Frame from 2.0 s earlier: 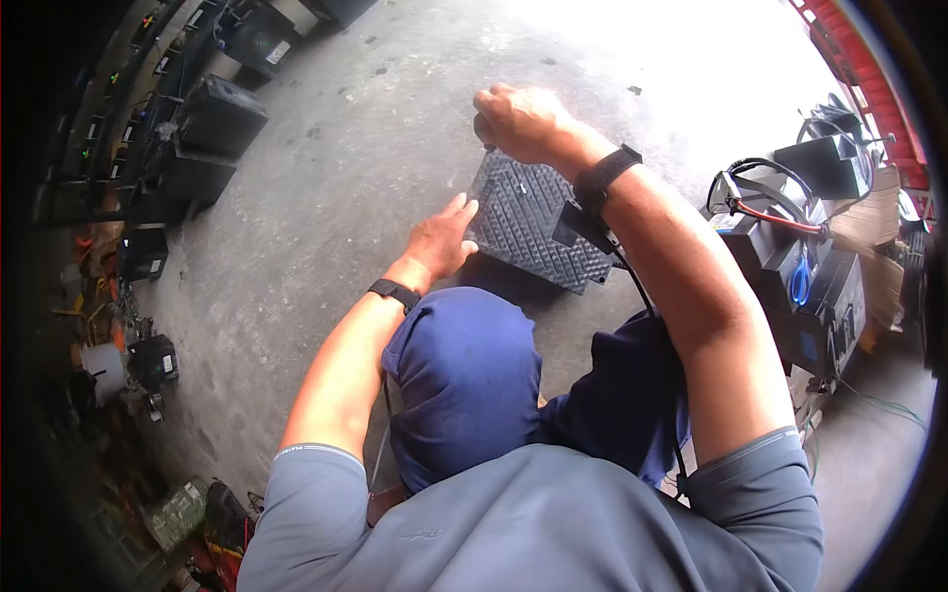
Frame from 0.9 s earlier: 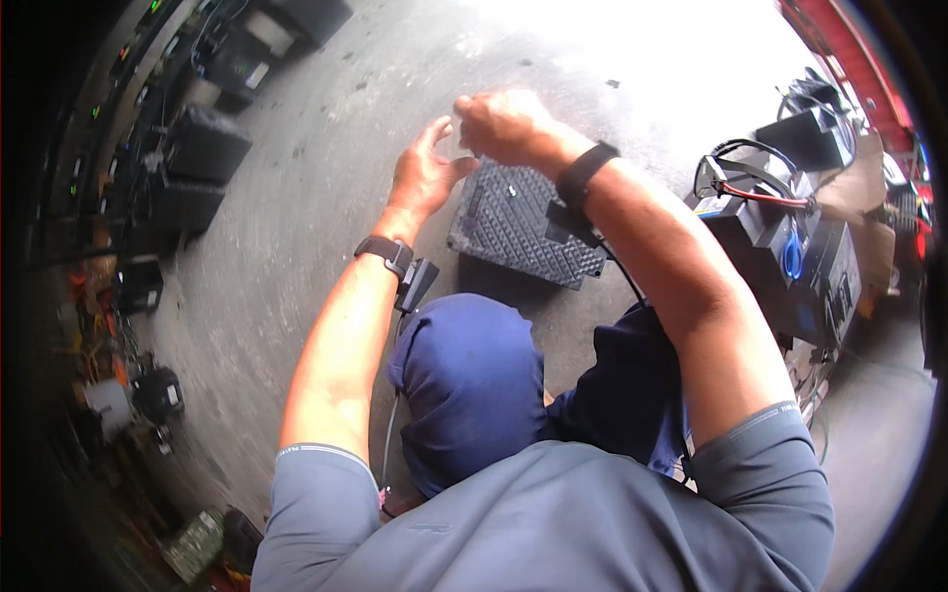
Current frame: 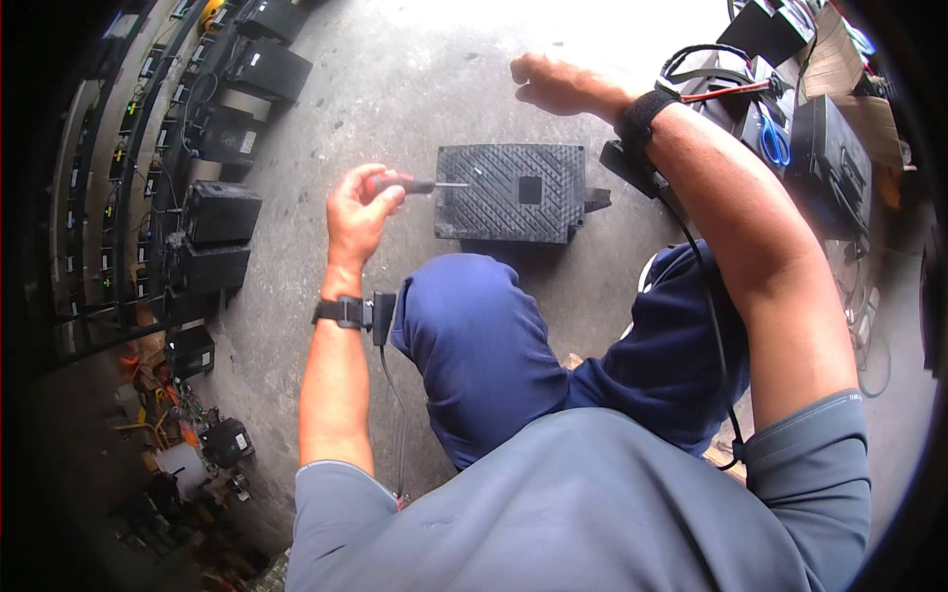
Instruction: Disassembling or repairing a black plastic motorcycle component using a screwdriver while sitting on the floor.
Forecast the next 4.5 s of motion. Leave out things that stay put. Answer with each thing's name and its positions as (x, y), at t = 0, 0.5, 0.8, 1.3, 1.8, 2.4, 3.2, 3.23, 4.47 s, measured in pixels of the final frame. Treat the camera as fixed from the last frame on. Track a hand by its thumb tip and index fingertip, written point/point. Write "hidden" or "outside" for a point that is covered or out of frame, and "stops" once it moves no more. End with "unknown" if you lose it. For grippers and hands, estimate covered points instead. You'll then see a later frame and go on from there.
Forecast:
red and gray screwdriver: (415, 185) (431, 196) (431, 190) (413, 200) (374, 264) (379, 265) (390, 265) (391, 264) (420, 233)
left hand: (397, 189)/(389, 170) (420, 213)/(413, 185) (424, 208)/(416, 178) (399, 220)/(387, 190) (369, 282)/(353, 256) (375, 282)/(357, 260) (389, 279)/(375, 257) (389, 276)/(376, 254) (430, 239)/(412, 222)
right hand: (518, 91)/(524, 84) (516, 103)/(525, 94) (516, 103)/(524, 93) (520, 104)/(529, 95) (563, 111)/(565, 102) (568, 109)/(571, 100) (569, 112)/(572, 103) (569, 111)/(573, 102) (550, 122)/(552, 111)

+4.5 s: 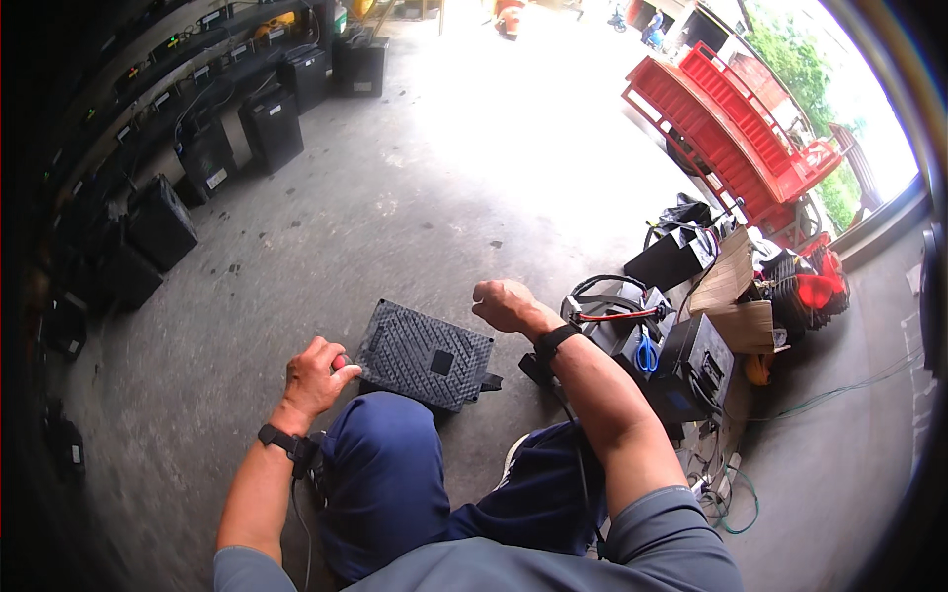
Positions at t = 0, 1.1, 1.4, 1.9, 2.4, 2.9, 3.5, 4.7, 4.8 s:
red and gray screwdriver: (345, 364) (347, 367) (344, 362) (352, 360) (355, 348) (357, 354) (344, 357) (345, 366) (347, 367)
left hand: (351, 372)/(342, 351) (349, 365)/(342, 348) (353, 369)/(347, 342) (365, 365)/(356, 351) (359, 362)/(351, 343) (369, 359)/(351, 338) (343, 362)/(340, 342) stops

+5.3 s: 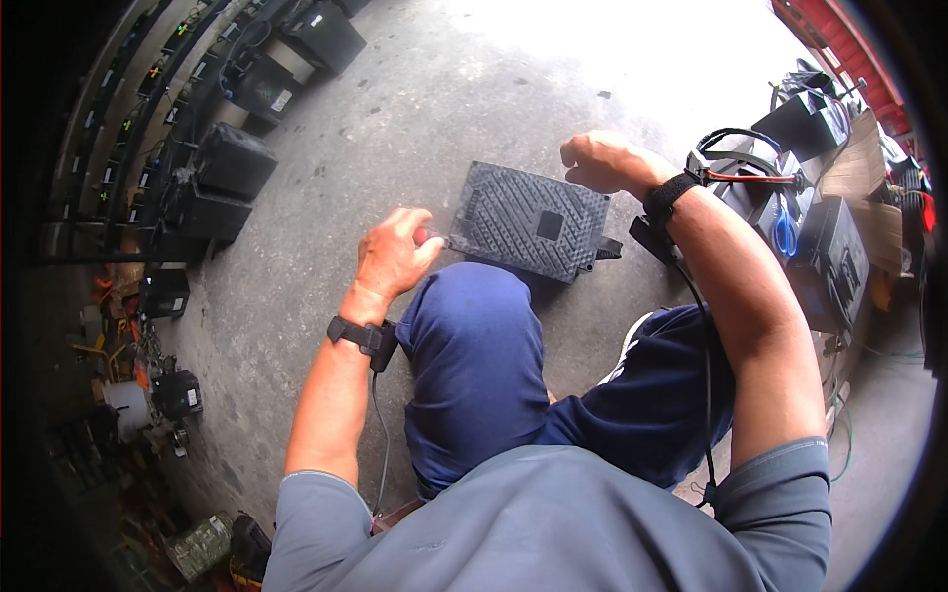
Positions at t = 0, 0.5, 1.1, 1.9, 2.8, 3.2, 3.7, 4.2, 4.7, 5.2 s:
left hand: (443, 235)/(429, 227) (434, 236)/(419, 235) (427, 243)/(431, 225) (436, 243)/(432, 232) (427, 252)/(440, 226) (428, 250)/(438, 225) (429, 250)/(436, 225) (437, 251)/(425, 231) stops

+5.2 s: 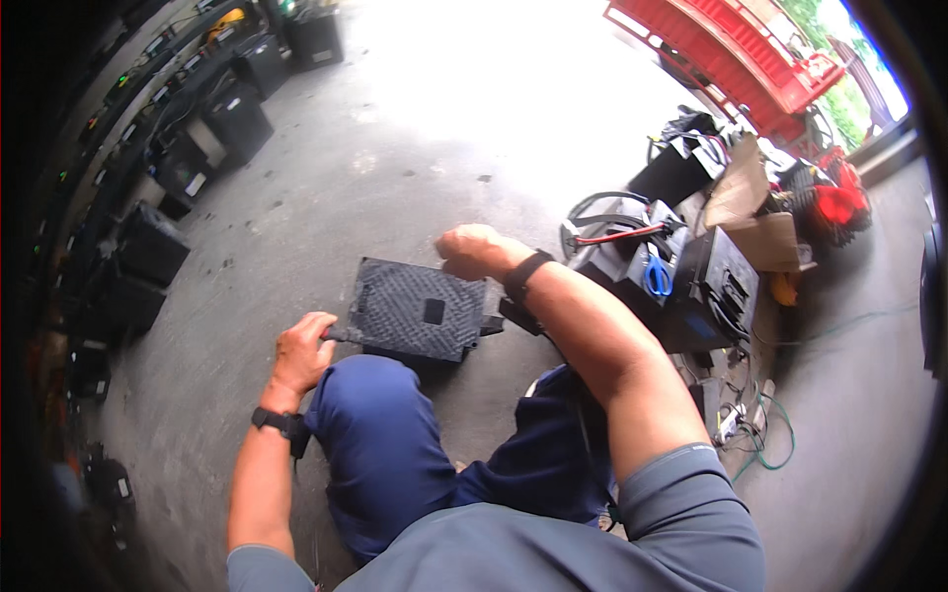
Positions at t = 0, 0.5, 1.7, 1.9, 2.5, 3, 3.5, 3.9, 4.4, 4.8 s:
left hand: (341, 343)/(330, 321) (333, 331)/(329, 310) (348, 332)/(331, 302) (349, 333)/(334, 304) stops

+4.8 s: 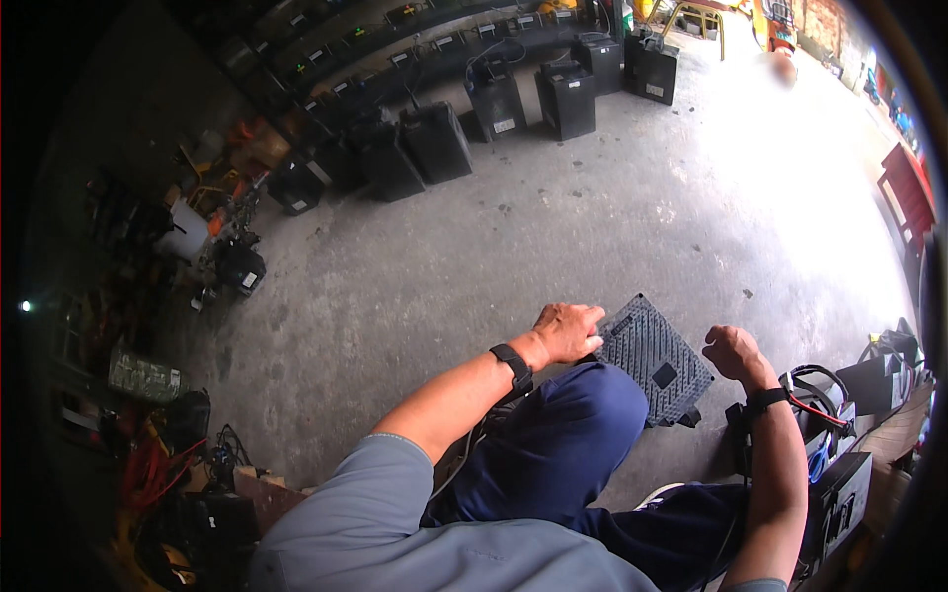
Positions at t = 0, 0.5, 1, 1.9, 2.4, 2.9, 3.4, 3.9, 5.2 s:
left hand: (597, 343)/(599, 315) (598, 338)/(604, 309) (598, 343)/(592, 317) (591, 341)/(585, 313) (587, 339)/(577, 317) (589, 338)/(584, 310) (572, 330)/(578, 304) (583, 346)/(589, 321) (587, 340)/(584, 318)

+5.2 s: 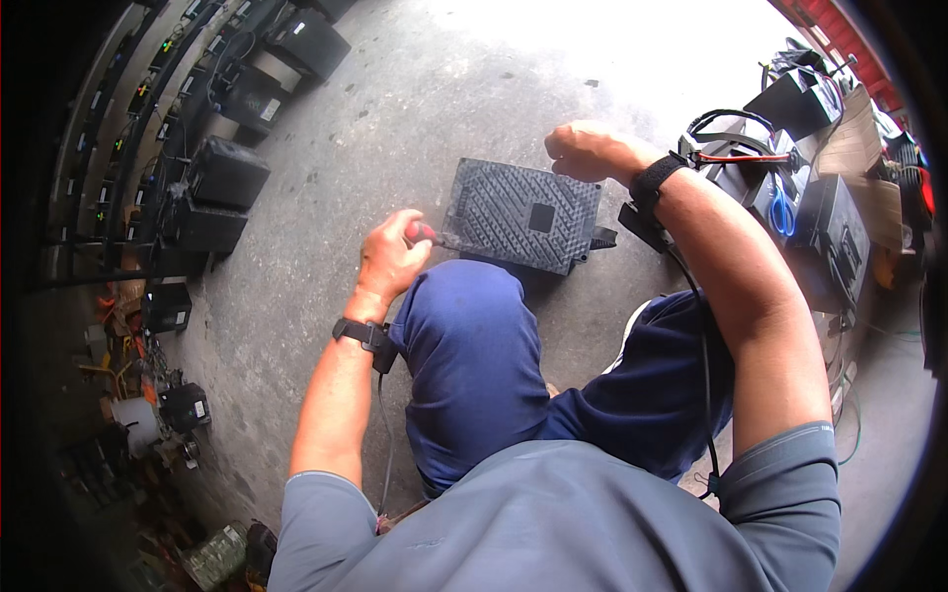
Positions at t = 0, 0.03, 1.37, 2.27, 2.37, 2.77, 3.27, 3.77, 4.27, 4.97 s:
red and gray screwdriver: (436, 237) (434, 235) (426, 238) (388, 201) (389, 199) (386, 167) (408, 69) (504, 145) (442, 194) (513, 207)
small metal screw: hidden hidden hidden (442, 223) (446, 217) (485, 182) (532, 73) (707, 157) hidden hidden
left hand: (433, 239)/(417, 221) (430, 239)/(414, 219) (438, 250)/(420, 225) (386, 193)/(372, 189) (383, 189)/(369, 184) (353, 158)/(357, 154) (370, 63)/(369, 60) (469, 136)/(449, 110) (400, 196)/(376, 151) (474, 207)/(450, 148)
right hand: (560, 162)/(566, 161) (561, 162)/(567, 161) (559, 173)/(569, 167) (562, 159)/(568, 155) (563, 160)/(564, 154) (501, 176)/(480, 157) (530, 79)/(527, 87) (715, 165)/(707, 172) (804, 217)/(797, 211) (841, 247)/(841, 234)

